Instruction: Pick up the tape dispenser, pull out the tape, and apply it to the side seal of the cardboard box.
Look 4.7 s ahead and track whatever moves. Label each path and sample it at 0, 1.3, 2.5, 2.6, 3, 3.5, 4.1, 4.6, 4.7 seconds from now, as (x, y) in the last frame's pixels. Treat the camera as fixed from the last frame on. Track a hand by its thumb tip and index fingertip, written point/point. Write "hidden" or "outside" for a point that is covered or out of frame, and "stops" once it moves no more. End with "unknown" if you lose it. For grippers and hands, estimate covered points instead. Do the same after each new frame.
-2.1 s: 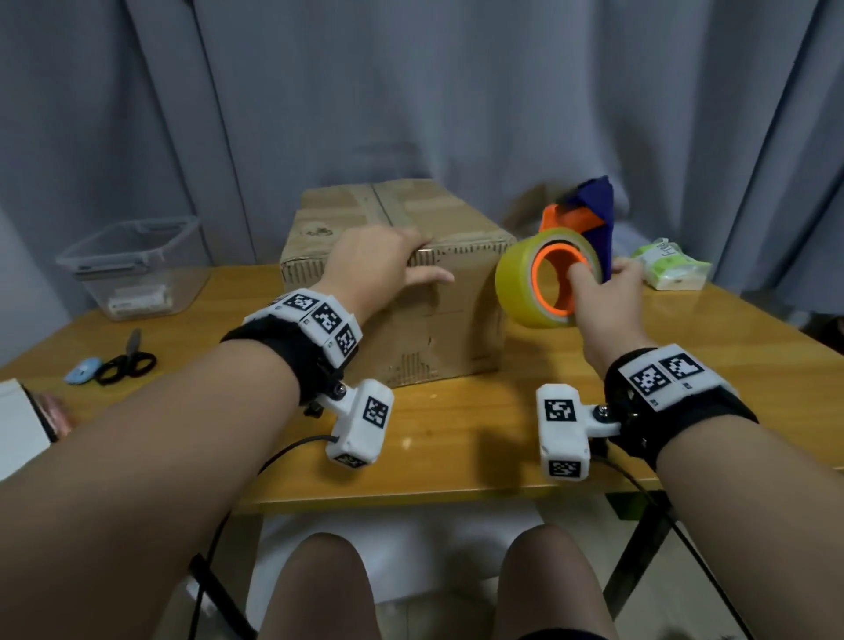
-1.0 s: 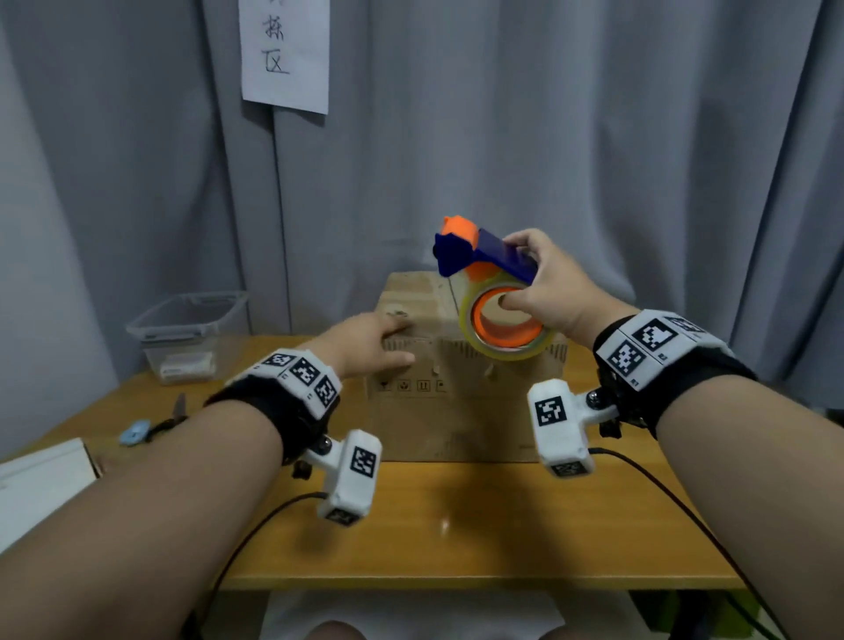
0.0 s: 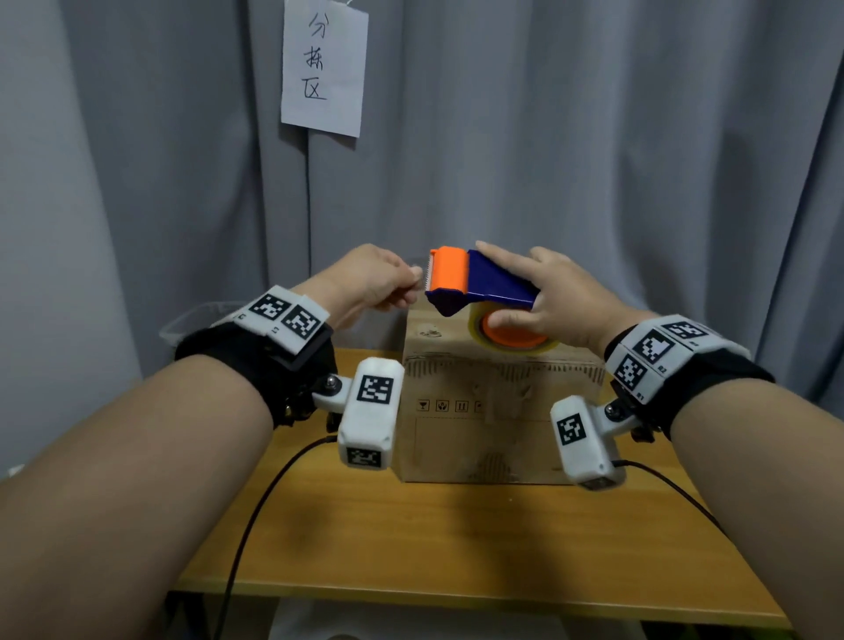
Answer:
blue and orange tape dispenser with tape roll: (491, 296) (498, 326) (501, 345) stops
left hand: (421, 269)/(424, 285) (384, 299)/(384, 315) (367, 341)/(368, 351) (364, 343)/(364, 354) (365, 355)/(364, 367) (399, 375)/(387, 393) (408, 383)/(404, 411) (372, 377)/(374, 400) (387, 330)/(401, 340)
right hand: (484, 315)/(481, 234) (471, 337)/(457, 280) (467, 351)/(453, 309) (465, 351)/(451, 311) (461, 354)/(448, 314) stops

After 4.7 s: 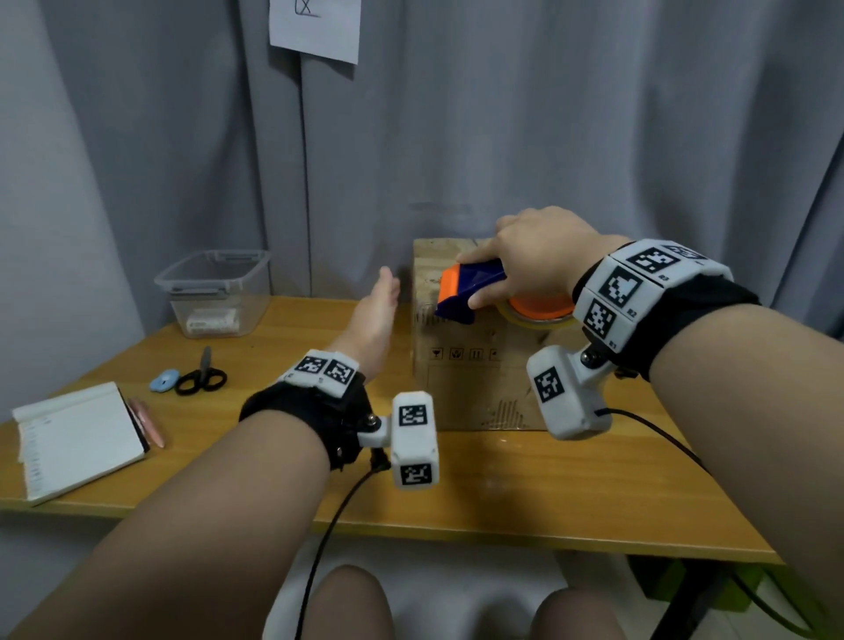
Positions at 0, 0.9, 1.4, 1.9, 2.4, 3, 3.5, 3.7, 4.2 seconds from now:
blue and orange tape dispenser with tape roll: (504, 290) (503, 291) (505, 291) (512, 282) (489, 283) (529, 283) (525, 280) (471, 277) (516, 268)
brown cardboard box: (497, 338) (497, 338) (497, 338) (497, 338) (488, 329) (490, 328) (484, 328) (451, 325) (451, 325)
left hand: (389, 272)/(404, 284) (425, 320)/(432, 278) (442, 343)/(440, 288) (431, 311)/(439, 292) (422, 306)/(422, 286) (420, 306)/(417, 281) (444, 305)/(447, 280) (399, 294)/(408, 278) (397, 296)/(396, 270)
right hand: (462, 297)/(452, 255) (463, 295)/(453, 253) (465, 296)/(453, 256) (475, 290)/(453, 243) (460, 296)/(441, 248) (501, 298)/(476, 253) (494, 292)/(475, 252) (448, 288)/(437, 250) (488, 276)/(463, 236)

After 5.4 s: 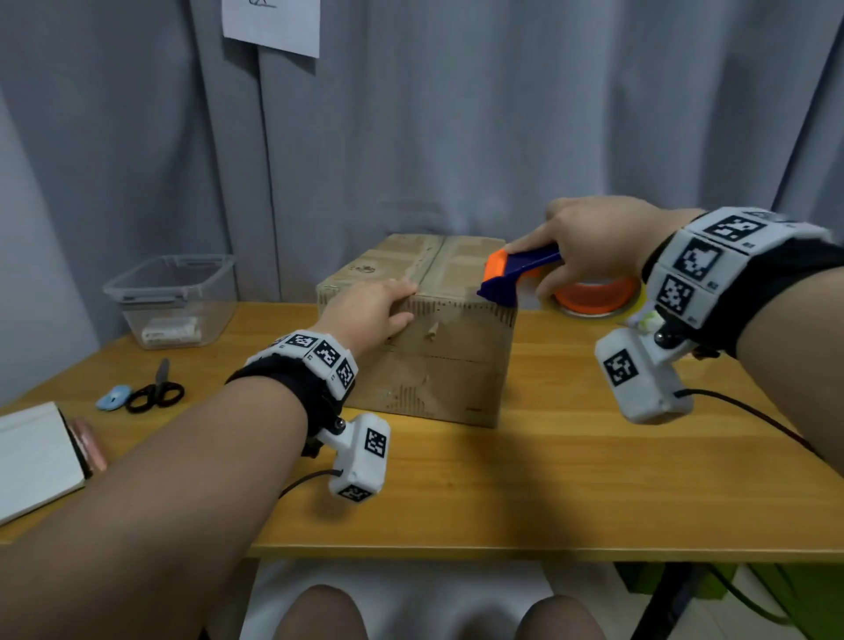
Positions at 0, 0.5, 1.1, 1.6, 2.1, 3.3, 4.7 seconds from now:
blue and orange tape dispenser with tape roll: (561, 277) (548, 290) (554, 299) (544, 278) (564, 314) (647, 342) (593, 380)
brown cardboard box: (425, 329) (422, 330) (420, 329) (408, 330) stops
left hand: (410, 310)/(418, 277) (408, 317)/(403, 281) (446, 314)/(455, 281) (412, 313)/(422, 288) (412, 312)/(419, 287) (464, 325)/(469, 289) (482, 330)/(479, 288)
right hand: (525, 292)/(497, 247) (522, 305)/(498, 271) (525, 304)/(502, 262) (505, 281)/(486, 233) (531, 318)/(508, 267) (612, 347)/(592, 287) (559, 363)/(569, 330)

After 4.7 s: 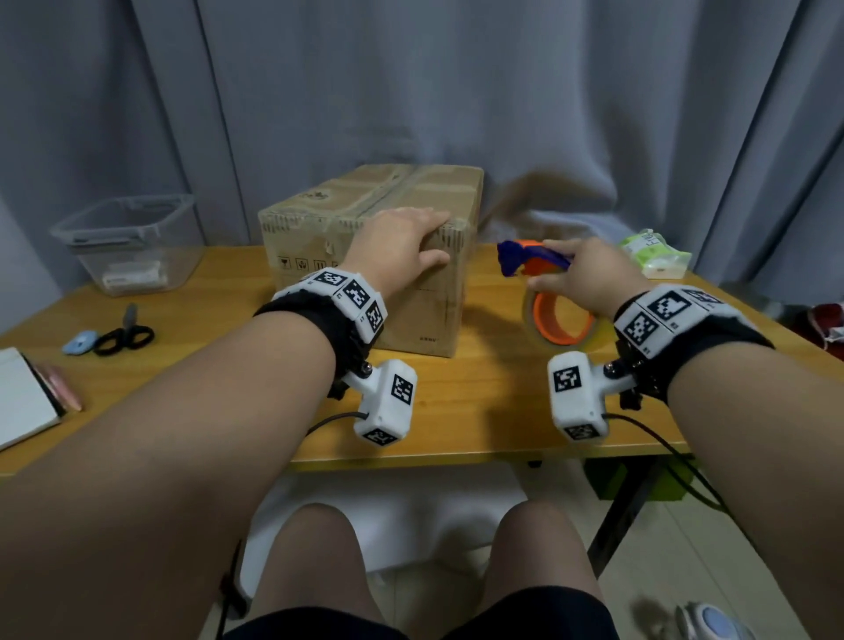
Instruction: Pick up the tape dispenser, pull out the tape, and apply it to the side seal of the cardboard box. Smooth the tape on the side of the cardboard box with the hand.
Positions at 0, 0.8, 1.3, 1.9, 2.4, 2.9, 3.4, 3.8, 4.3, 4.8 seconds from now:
blue and orange tape dispenser with tape roll: (554, 289) (568, 334) (543, 300) stops
brown cardboard box: (377, 259) (380, 253) (409, 253) stops
left hand: (450, 251)/(446, 208) (449, 269)/(448, 207) (458, 243)/(464, 210) (331, 246)/(325, 207) (321, 188)/(340, 215) (343, 236)/(353, 210) (339, 219)/(354, 212) (339, 232)/(352, 209) (355, 222)/(355, 216) (411, 213)/(403, 215)
right hand: (527, 281)/(538, 250) (567, 305)/(598, 319) (487, 245)/(490, 191) (359, 235)/(359, 223) (359, 237)/(364, 248) (345, 224)/(361, 215) (357, 221)/(368, 210) (370, 251)/(371, 213) (416, 253)/(406, 208) (425, 232)/(434, 236)

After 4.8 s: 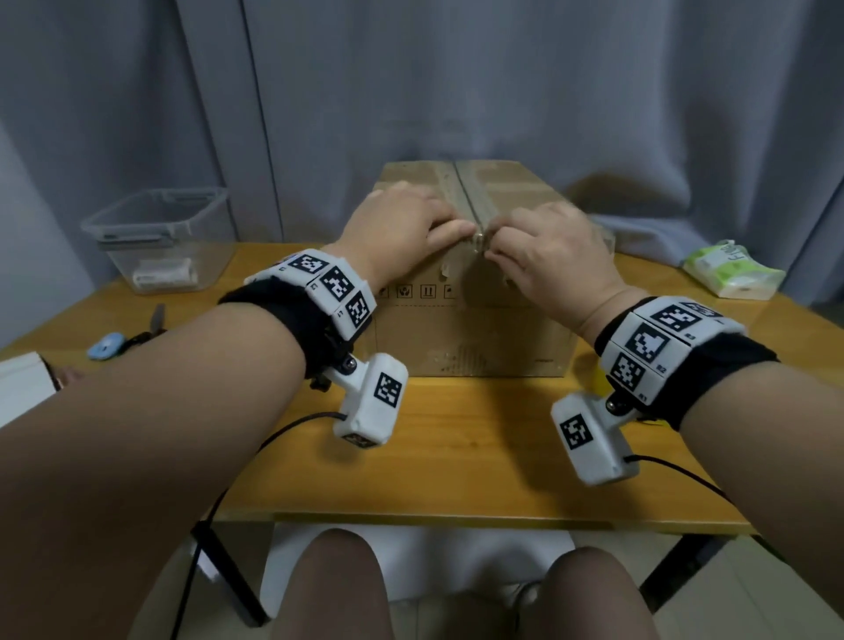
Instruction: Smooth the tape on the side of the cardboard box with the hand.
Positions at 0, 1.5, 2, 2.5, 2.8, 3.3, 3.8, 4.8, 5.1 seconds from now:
brown cardboard box: (472, 271) (428, 264) stops
left hand: (473, 222)/(459, 221) (498, 221)/(489, 220) (515, 251)/(492, 219) (545, 232)/(539, 218) (546, 231)/(540, 218) (542, 231)/(538, 216) (555, 231)/(542, 222) (544, 238)/(542, 226) (537, 239)/(517, 227)
right hand: (489, 244)/(498, 250) (505, 239)/(531, 165) (577, 203)/(590, 190) (533, 264)/(547, 246) (573, 259)/(571, 262) (576, 263)/(594, 244) (579, 275)/(569, 252) (597, 263)/(566, 230) (557, 250)/(551, 248)

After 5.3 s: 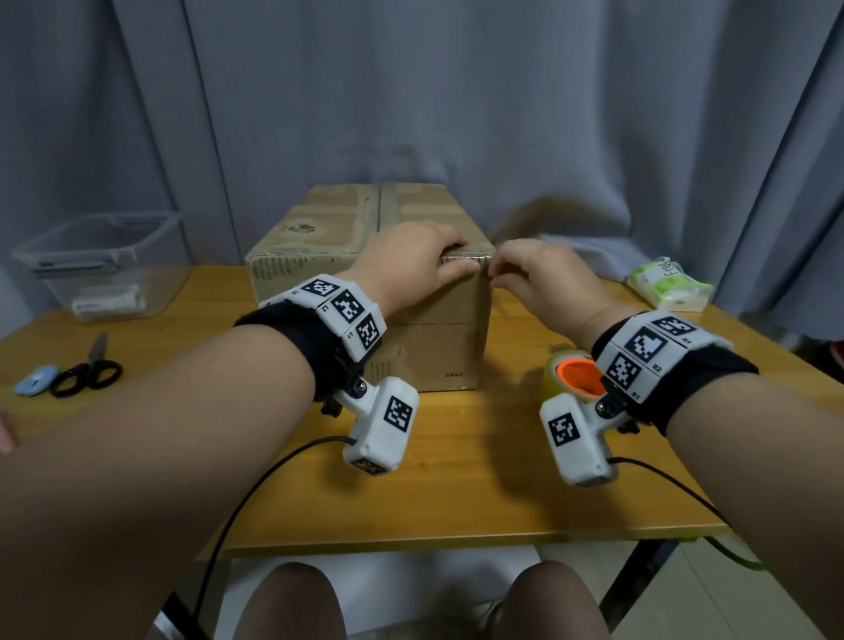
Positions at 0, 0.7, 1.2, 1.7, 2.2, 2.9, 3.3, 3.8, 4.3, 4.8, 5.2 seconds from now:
brown cardboard box: (374, 286) (374, 286) (374, 286) (373, 286) (373, 287) (379, 290) (407, 302) (363, 310) (382, 287) (387, 288) (417, 306)
left hand: (476, 263)/(458, 249) (479, 260)/(463, 243) (472, 257)/(462, 245) (483, 316)/(457, 255) (478, 251)/(465, 250) (290, 261)/(293, 240) (350, 297)/(380, 271) (317, 246)/(312, 234) (281, 231)/(265, 221) (244, 238)/(236, 241) (244, 261)/(272, 251)
right hand: (491, 279)/(490, 272) (496, 289)/(480, 264) (478, 279)/(495, 253) (472, 298)/(491, 253) (484, 256)/(474, 236) (460, 259)/(453, 237) (365, 270)/(399, 254) (422, 313)/(424, 262) (432, 255)/(439, 235) (423, 230)/(420, 244) (453, 251)/(467, 233)

